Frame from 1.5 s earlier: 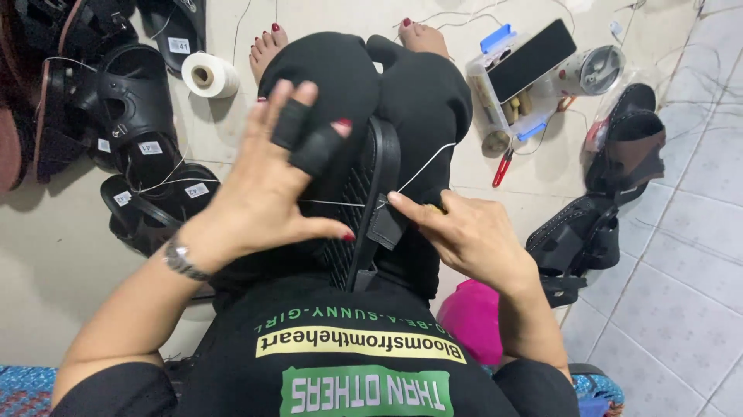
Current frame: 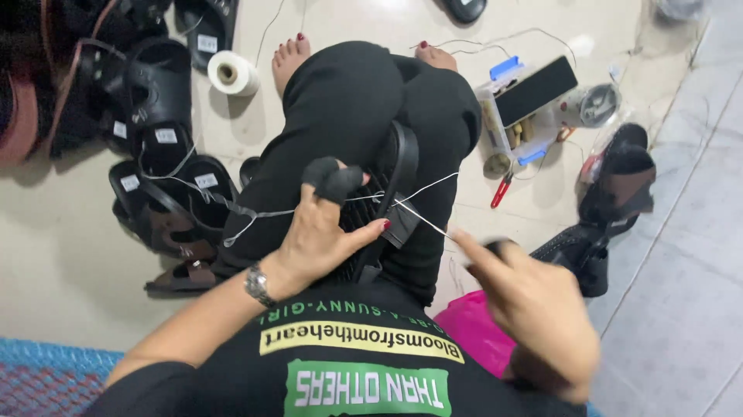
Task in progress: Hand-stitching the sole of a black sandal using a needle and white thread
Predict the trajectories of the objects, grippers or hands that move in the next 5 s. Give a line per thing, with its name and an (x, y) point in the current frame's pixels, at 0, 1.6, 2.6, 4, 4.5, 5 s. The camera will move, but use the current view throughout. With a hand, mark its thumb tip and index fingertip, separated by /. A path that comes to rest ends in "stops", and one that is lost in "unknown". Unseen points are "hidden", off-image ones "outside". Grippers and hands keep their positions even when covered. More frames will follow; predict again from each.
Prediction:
wooden-handled needle awl: (476, 251) (459, 217) (449, 203) (494, 246) (445, 203) (457, 210)
white stitching thread: (397, 202) (391, 196) (374, 197) (404, 196) (408, 191) (406, 182)
left hand: (384, 224)/(368, 180) (362, 227)/(346, 213) (363, 218)/(377, 119) (392, 221)/(380, 171) (392, 227)/(386, 157) (314, 164)/(302, 146)
right hand: (468, 258)/(444, 218) (431, 223)/(444, 181) (445, 214)/(424, 186) (483, 259)/(460, 216) (428, 197)/(445, 183) (552, 188)/(550, 175)

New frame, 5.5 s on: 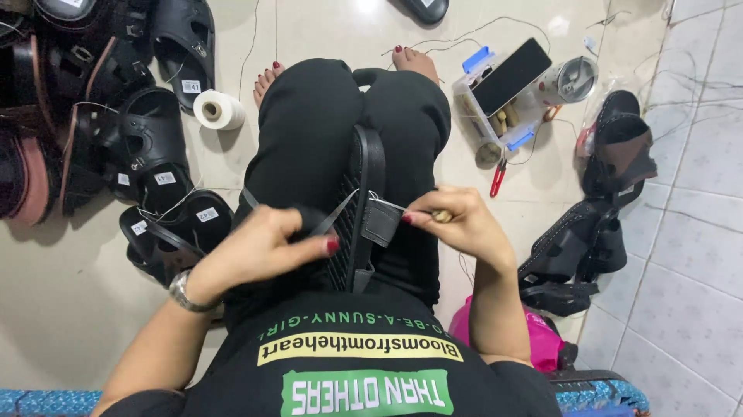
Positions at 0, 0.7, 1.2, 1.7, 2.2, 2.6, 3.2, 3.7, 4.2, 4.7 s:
black sandal with ridged sole: (362, 208) (376, 205) (359, 198) (352, 209) (354, 206) (356, 202) (359, 185) (355, 190) (353, 192) (362, 192)
wooden-handled needle awl: (434, 214) (398, 160) (367, 168) (407, 218) (396, 212) (400, 218) (385, 204) (375, 207) (430, 235) (436, 229)
white stitching thread: (371, 196) (358, 211) (294, 244) (332, 209) (339, 209) (335, 213) (338, 213) (342, 201) (359, 208) (366, 207)
left hand: (332, 240)/(304, 238) (356, 259)/(327, 252) (357, 264)/(338, 246) (293, 214)/(266, 139) (341, 226)/(347, 140) (346, 227)/(348, 147) (307, 245)/(304, 236) (350, 227)/(330, 212) (347, 236)/(309, 173) (371, 224)/(347, 166)
right hand: (407, 219)/(407, 213) (372, 153)/(404, 103) (349, 163)/(363, 113) (402, 218)/(371, 199) (397, 213)/(362, 193) (398, 223)/(369, 198) (387, 214)/(375, 196) (384, 210)/(369, 197) (389, 241)/(401, 205) (407, 252)/(411, 251)

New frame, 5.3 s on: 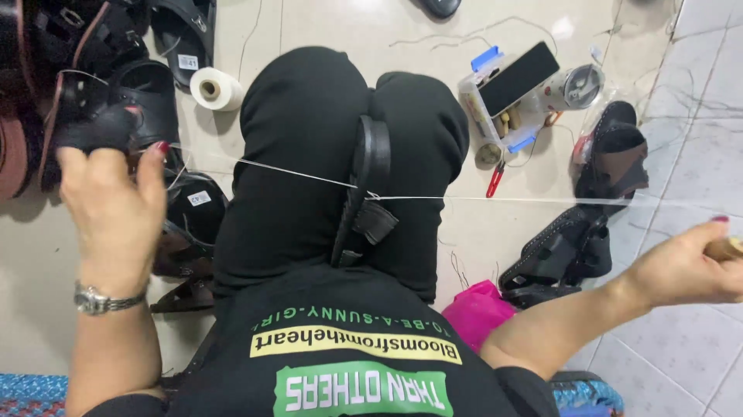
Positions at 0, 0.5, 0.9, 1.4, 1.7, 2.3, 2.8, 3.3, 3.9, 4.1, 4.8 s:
black sandal with ridged sole: (367, 191) (367, 191) (367, 191) (376, 188) (374, 189) (375, 179) (379, 176) (374, 182) (370, 192) stops
wooden-handled needle awl: (726, 248) (484, 193) (492, 160) (427, 199) (415, 202) (402, 194) (458, 236) (428, 212) (663, 213) (457, 205) (448, 178)
white stitching thread: (374, 197) (388, 200) (385, 190) (353, 190) (349, 193) (362, 185) (383, 186) (382, 193) (376, 194) (382, 188) (357, 222)
left hand: (168, 149)/(154, 132) (359, 226)/(347, 223) (289, 243)/(269, 241) (356, 218)/(374, 129) (364, 217)/(373, 136) (343, 208)/(351, 184) (364, 209)/(345, 156) (368, 219)/(358, 156) (170, 127)/(143, 97) (329, 204)/(324, 184) (346, 269)/(311, 277)
right hand: (715, 212)/(714, 236) (456, 215)/(446, 215) (462, 151)/(470, 144) (423, 204)/(396, 184) (421, 203)/(386, 181) (403, 194)/(399, 183) (452, 259)/(450, 206) (410, 206)/(409, 193) (646, 174)/(667, 168) (453, 200)/(452, 173) (409, 166)/(433, 144)

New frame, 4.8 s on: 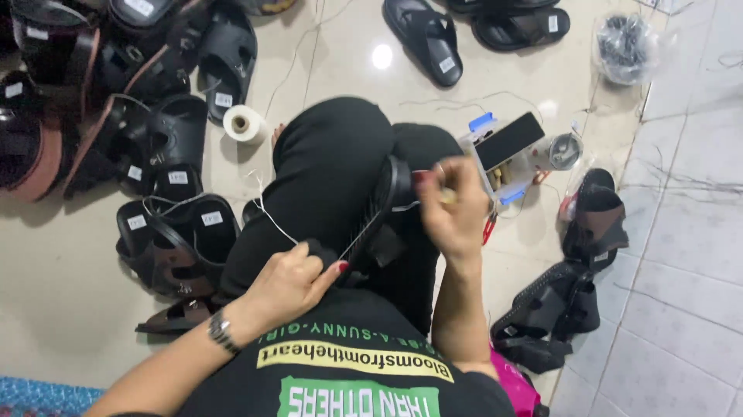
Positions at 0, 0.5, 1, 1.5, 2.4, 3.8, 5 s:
black sandal with ridged sole: (381, 214) (381, 214) (381, 214) (388, 180) (382, 175) (384, 181) (384, 181)
wooden-handled needle awl: (446, 195) (459, 198) (426, 210) (424, 215) (396, 203) (653, 260) (433, 208)
white stitching thread: (362, 232) (370, 209) (357, 198) (366, 200) (370, 190) (381, 202) (362, 192)
left hand: (347, 279)/(312, 286) (323, 269)/(317, 257) (353, 224)/(366, 133) (372, 216)/(384, 158) (381, 220)/(358, 200) (226, 149)/(200, 130) (331, 203)/(330, 116)
right hand: (412, 182)/(434, 166) (424, 191)/(442, 145) (420, 212)/(400, 191) (424, 221)/(397, 194) (407, 208)/(394, 195) (626, 236)/(657, 220) (426, 218)/(406, 191)

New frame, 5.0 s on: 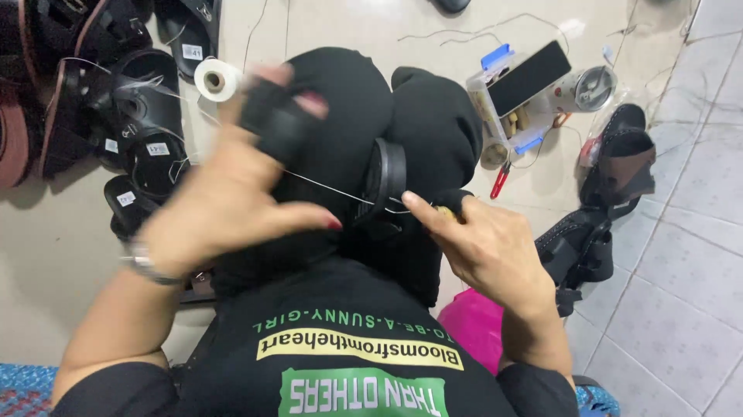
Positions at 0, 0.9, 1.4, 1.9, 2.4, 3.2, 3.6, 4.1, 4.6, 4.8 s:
black sandal with ridged sole: (382, 189) (382, 189) (379, 195) (381, 189) (388, 184) (388, 184) (403, 179) (395, 175) stops
wooden-handled needle awl: (441, 213) (413, 210) (471, 261) (441, 224) (437, 237) (506, 199) (443, 170) (445, 201) (438, 214) (440, 215)
white stitching thread: (358, 199) (375, 212) (386, 209) (391, 207) (393, 203) (404, 203) (379, 207) (377, 195) (353, 194) (360, 197)
left hand: (322, 213)/(311, 110) (324, 249)/(337, 237) (371, 223)/(344, 201) (382, 228)/(368, 168) (343, 204)/(334, 179) (384, 215)/(360, 199) (363, 236)/(325, 251) (351, 223)/(339, 217) (110, 165)/(70, 86) (320, 221)/(322, 114)
right hand: (433, 222)/(409, 195) (417, 220)/(415, 199) (483, 286)/(449, 231) (420, 209)/(426, 199) (443, 214)/(439, 208) (486, 207)/(472, 211) (401, 165)/(449, 138) (400, 198)/(427, 180) (445, 232)/(429, 201) (431, 220)/(410, 192)

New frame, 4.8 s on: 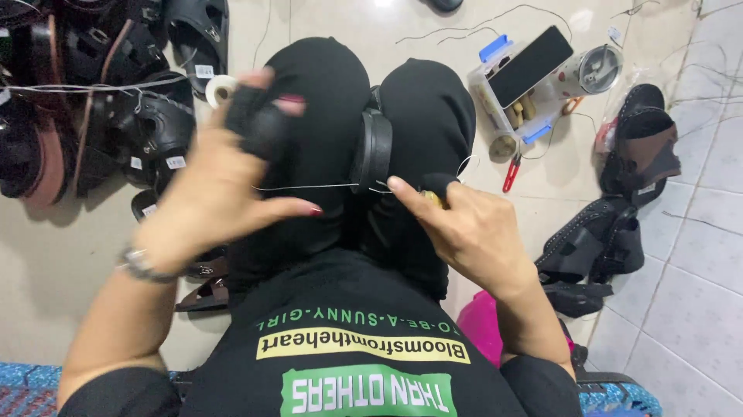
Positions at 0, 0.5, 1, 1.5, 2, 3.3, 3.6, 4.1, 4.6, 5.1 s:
black sandal with ridged sole: (373, 156) (376, 164) (376, 159) (374, 162) (375, 167) (375, 168) (375, 168) (375, 168) (382, 181) (387, 181)
wooden-handled needle awl: (427, 198) (419, 203) (396, 185) (408, 207) (429, 231) hidden (432, 227) (462, 175) (424, 209) (405, 205)
white stitching thread: (346, 185) (355, 192) (349, 183) (357, 187) (377, 208) (366, 201) (374, 202) (366, 214) (353, 203) (353, 203)
left hand: (310, 212)/(300, 105) (364, 204)/(371, 140) (301, 220)/(323, 204) (373, 201)/(337, 172) (357, 194)/(360, 147) (122, 149)/(58, 102) (326, 252)/(295, 256) (328, 268)/(289, 277) (359, 228)/(365, 143) (368, 218)/(379, 152)
right hand: (420, 204)/(394, 176) (428, 221)/(386, 182) (396, 191)/(394, 177) (417, 214)/(383, 189) (389, 242)/(389, 218) outside (403, 223)/(401, 220) (428, 169)/(433, 178) (420, 220)/(389, 195) (413, 217)/(381, 186)

